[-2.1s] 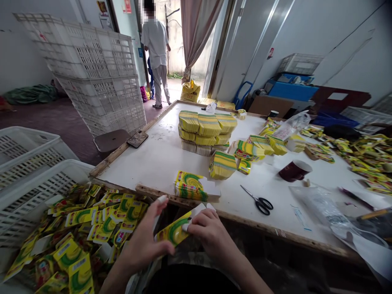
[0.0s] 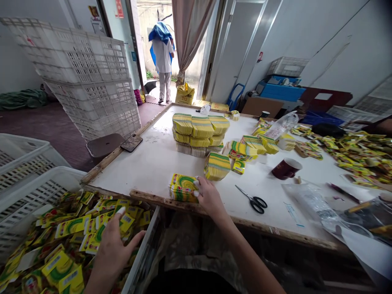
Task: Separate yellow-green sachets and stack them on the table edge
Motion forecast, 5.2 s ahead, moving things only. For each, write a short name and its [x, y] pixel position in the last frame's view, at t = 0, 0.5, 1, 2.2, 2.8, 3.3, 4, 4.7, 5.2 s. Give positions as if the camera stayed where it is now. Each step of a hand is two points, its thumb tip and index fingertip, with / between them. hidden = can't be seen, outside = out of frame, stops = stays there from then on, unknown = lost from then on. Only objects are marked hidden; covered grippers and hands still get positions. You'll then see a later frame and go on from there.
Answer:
yellow-green carton: [186, 182] [169, 204] [167, 216] [186, 239] [177, 236] [146, 222] hidden hidden hidden
yellow-green carton: hidden [187, 184] [187, 184] [187, 184] [187, 184] [187, 184] [149, 216] [175, 228] [185, 235]
left hand: [142, 226]/[126, 209] [153, 229]/[162, 201] [162, 220]/[167, 209] [186, 252]/[185, 226] [180, 246]/[176, 215] [155, 228]/[138, 209] [131, 221]/[159, 199] [171, 253]/[167, 205] [188, 246]/[184, 226]
right hand: [199, 191]/[195, 180] [183, 217]/[183, 195] [174, 233]/[173, 220] [185, 225]/[180, 207] [190, 243]/[176, 240] [184, 210]/[186, 192] [164, 243]/[167, 211] [188, 230]/[177, 235] [181, 225]/[176, 209]

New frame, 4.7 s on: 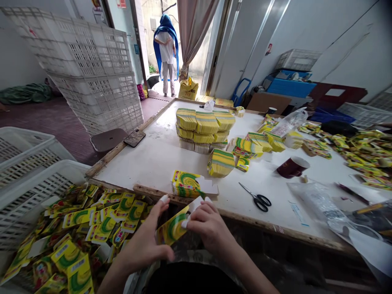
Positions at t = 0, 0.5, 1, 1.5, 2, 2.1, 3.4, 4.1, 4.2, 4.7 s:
yellow-green carton: [178, 225] [188, 232] [181, 226] [177, 223] [119, 245] stops
yellow-green carton: [191, 180] [191, 180] [191, 180] [191, 180] [187, 182] [178, 194] [180, 221] [188, 228] [188, 229] [178, 223]
left hand: [174, 249]/[170, 201] [190, 242]/[187, 222] [176, 237]/[176, 211] [172, 233]/[167, 208] [169, 227]/[160, 206] [165, 227]/[164, 200] [184, 235]/[180, 209] [185, 240]/[186, 212] [182, 239]/[182, 207] [178, 232]/[176, 212]
right hand: [190, 226]/[180, 231] [184, 221]/[179, 205] [190, 228]/[181, 205] [186, 230]/[183, 202] [198, 194]/[198, 178] [188, 210]/[190, 188] [190, 226]/[192, 199] [185, 224]/[181, 204] [182, 236]/[180, 208] [187, 228]/[182, 204]

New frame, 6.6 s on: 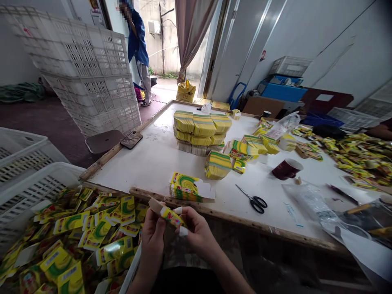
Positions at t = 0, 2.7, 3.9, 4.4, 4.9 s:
yellow-green carton: [170, 216] [170, 226] [180, 223] [174, 227] [113, 228]
left hand: [160, 216]/[164, 207] [176, 229]/[162, 208] [174, 235]/[173, 212] [172, 234]/[170, 213] [159, 227]/[153, 211]
right hand: [171, 232]/[172, 217] [259, 180]/[290, 170] [185, 228]/[178, 204] [181, 235]/[177, 214] [200, 195]/[195, 181]

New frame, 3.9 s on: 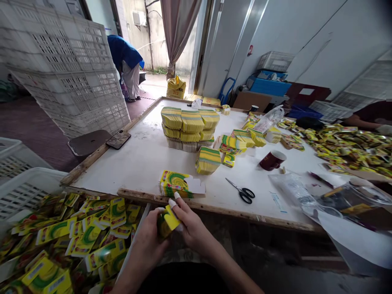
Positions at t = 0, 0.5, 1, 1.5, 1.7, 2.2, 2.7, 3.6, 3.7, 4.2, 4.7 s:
yellow-green carton: [170, 220] [164, 224] [96, 233] stops
yellow-green carton: [179, 180] [179, 180] [176, 179] [140, 216] [147, 216] [149, 213] [160, 209] [163, 208] [166, 204] [165, 226] [178, 233]
left hand: [165, 232]/[163, 210] [162, 232]/[159, 211] [149, 226]/[142, 211] [121, 220]/[152, 197] [136, 221]/[158, 202] [140, 215]/[152, 199] unknown
right hand: [175, 224]/[167, 201] [171, 232]/[166, 212] [190, 191]/[184, 177] [151, 255]/[153, 219] [155, 241]/[158, 218] [152, 242]/[160, 215] [162, 230]/[162, 206] [170, 219]/[167, 209] [172, 216]/[170, 209] [178, 224]/[170, 229] [173, 223]/[168, 207]

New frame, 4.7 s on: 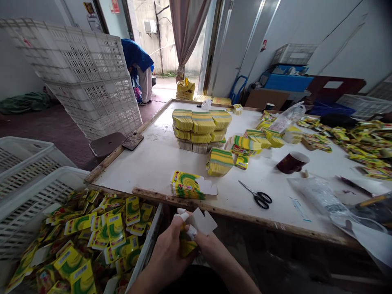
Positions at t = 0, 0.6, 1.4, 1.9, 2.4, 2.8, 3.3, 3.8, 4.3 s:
yellow-green carton: [190, 234] [182, 227] [131, 224] [113, 273] stops
yellow-green carton: [190, 181] [190, 181] [187, 180] [161, 213] [182, 203] [175, 211] [185, 224] [186, 227] [177, 227]
left hand: [193, 248]/[189, 217] [179, 238]/[179, 215] [148, 227]/[137, 207] [149, 216]/[170, 202] [177, 214]/[181, 206] [165, 210]/[168, 203] [193, 239]/[186, 212] [187, 239]/[185, 213] [179, 234]/[170, 212]
right hand: [186, 224]/[180, 208] [188, 230]/[179, 210] [198, 192]/[196, 177] [175, 235]/[177, 203] [189, 215]/[186, 208] [187, 221]/[181, 220] [193, 222]/[199, 194] [184, 231]/[181, 205] [186, 233]/[177, 220]

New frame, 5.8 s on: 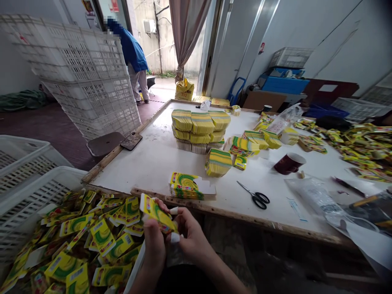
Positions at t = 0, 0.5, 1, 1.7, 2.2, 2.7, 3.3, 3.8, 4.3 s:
yellow-green carton: [158, 215] [177, 222] [192, 231] [188, 230] [182, 224] [178, 226] [180, 223] hidden hidden
yellow-green carton: [189, 182] [189, 182] [189, 182] [189, 182] [189, 182] [189, 182] [189, 182] [185, 181] [162, 214]
left hand: [144, 222]/[166, 200] [167, 233]/[165, 196] [194, 243]/[188, 214] [187, 243]/[187, 212] [179, 234]/[180, 212] [180, 234]/[179, 212] [181, 233]/[181, 212] [144, 222]/[133, 209] [156, 221]/[173, 199]
right hand: [165, 241]/[171, 217] [193, 222]/[185, 226] [187, 221]/[184, 204] [184, 231]/[180, 206] [190, 229]/[186, 202] [188, 236]/[175, 219] [189, 235]/[178, 221] [200, 192]/[194, 180] [181, 230]/[179, 200]

